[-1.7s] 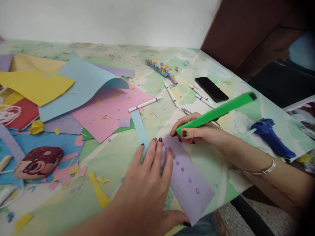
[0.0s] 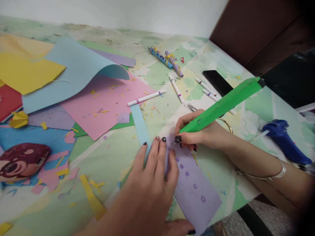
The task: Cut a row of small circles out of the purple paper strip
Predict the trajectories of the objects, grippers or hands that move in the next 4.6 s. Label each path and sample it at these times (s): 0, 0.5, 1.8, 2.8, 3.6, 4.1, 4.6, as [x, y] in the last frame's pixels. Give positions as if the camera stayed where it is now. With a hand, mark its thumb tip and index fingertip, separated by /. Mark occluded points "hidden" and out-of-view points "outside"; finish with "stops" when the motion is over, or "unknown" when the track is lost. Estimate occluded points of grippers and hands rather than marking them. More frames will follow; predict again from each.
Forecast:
purple paper strip with drawn circles: [191, 181] [192, 181] [138, 90] [144, 106] [135, 99] [131, 103] [138, 100]
green utility knife: [220, 108] [222, 106] [201, 97] stops
left hand: [193, 225]/[174, 156] [195, 221]/[174, 155] [150, 123]/[152, 117] [170, 148]/[175, 142] [157, 147]/[156, 155] [162, 141]/[161, 136] [169, 148]/[162, 140]
right hand: [179, 138]/[179, 140] [179, 133]/[182, 137] [166, 128]/[162, 126] [169, 148]/[170, 150] [164, 154]/[161, 152] [174, 144]/[164, 140] [170, 148]/[167, 158]

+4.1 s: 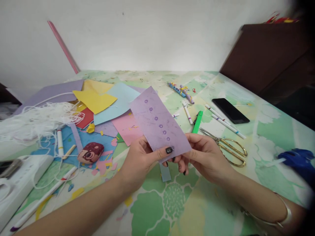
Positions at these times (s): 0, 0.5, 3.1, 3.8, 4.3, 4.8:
purple paper strip with drawn circles: [159, 125] [162, 123] [150, 108] [155, 110] [156, 110] [157, 113]
gold scissors: [225, 144] [225, 144] hidden [204, 154] [202, 154] [201, 156]
left hand: [174, 148]/[174, 146] [178, 152]/[174, 148] [162, 134]/[159, 128] [164, 138]/[162, 133] stops
right hand: [181, 149]/[176, 147] [179, 153]/[177, 158] unknown

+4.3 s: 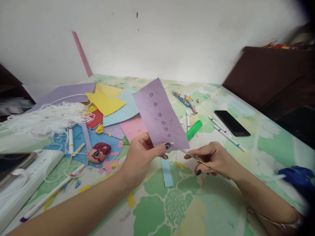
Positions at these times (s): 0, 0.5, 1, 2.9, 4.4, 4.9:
purple paper strip with drawn circles: [160, 117] [161, 119] [159, 121] [159, 130] [169, 145] [170, 148]
green utility knife: [192, 132] [192, 132] [192, 132] [192, 132] [192, 132] [196, 126]
gold scissors: [204, 163] [203, 164] [199, 161] [209, 144] stops
left hand: [171, 144]/[169, 139] [171, 144]/[169, 138] [170, 141]/[168, 135] [177, 161]/[173, 165] unknown
right hand: [193, 174]/[182, 159] [190, 173]/[181, 158] [185, 171]/[180, 157] unknown

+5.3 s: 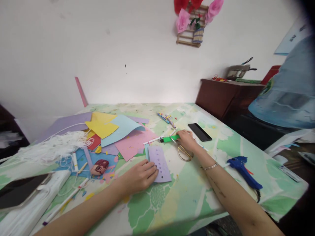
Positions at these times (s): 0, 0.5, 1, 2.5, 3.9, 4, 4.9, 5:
purple paper strip with drawn circles: [160, 161] [162, 162] [161, 163] [163, 168] [163, 172] stops
green utility knife: [171, 138] [182, 122] [184, 127] [190, 149] [196, 162] [195, 162] [195, 165] [195, 165]
right hand: [175, 138]/[175, 133] [186, 128]/[187, 122] [178, 135]/[179, 128] [173, 159]/[171, 153] [173, 166]/[168, 163] stops

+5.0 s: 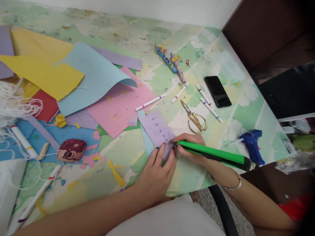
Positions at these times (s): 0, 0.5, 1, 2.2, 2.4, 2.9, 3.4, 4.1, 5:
purple paper strip with drawn circles: [160, 133] [159, 133] [160, 132] [159, 133] [159, 133] [159, 133] [159, 133] [159, 133] [158, 144]
green utility knife: [213, 153] [210, 155] [211, 156] [211, 158] [211, 158] [212, 156] [210, 160] [209, 161] [208, 151]
left hand: [174, 177]/[176, 155] [177, 192]/[175, 156] [176, 191]/[175, 156] [178, 193]/[176, 157] [177, 193]/[175, 157] [177, 192]/[175, 156] [177, 193]/[177, 156] [177, 193]/[176, 156] [163, 137]/[158, 130]

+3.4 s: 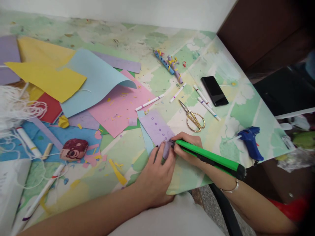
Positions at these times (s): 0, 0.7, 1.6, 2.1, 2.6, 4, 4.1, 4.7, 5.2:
purple paper strip with drawn circles: [159, 132] [159, 132] [158, 142] [161, 144] stops
green utility knife: [209, 156] [207, 156] [207, 147] [207, 140] [208, 145] [209, 148] [209, 149] [209, 154] [209, 153]
left hand: [178, 190]/[176, 154] [177, 191]/[176, 153] [162, 135]/[157, 129] [163, 144]/[167, 136] [163, 143]/[167, 135] [166, 155]/[168, 136] stops

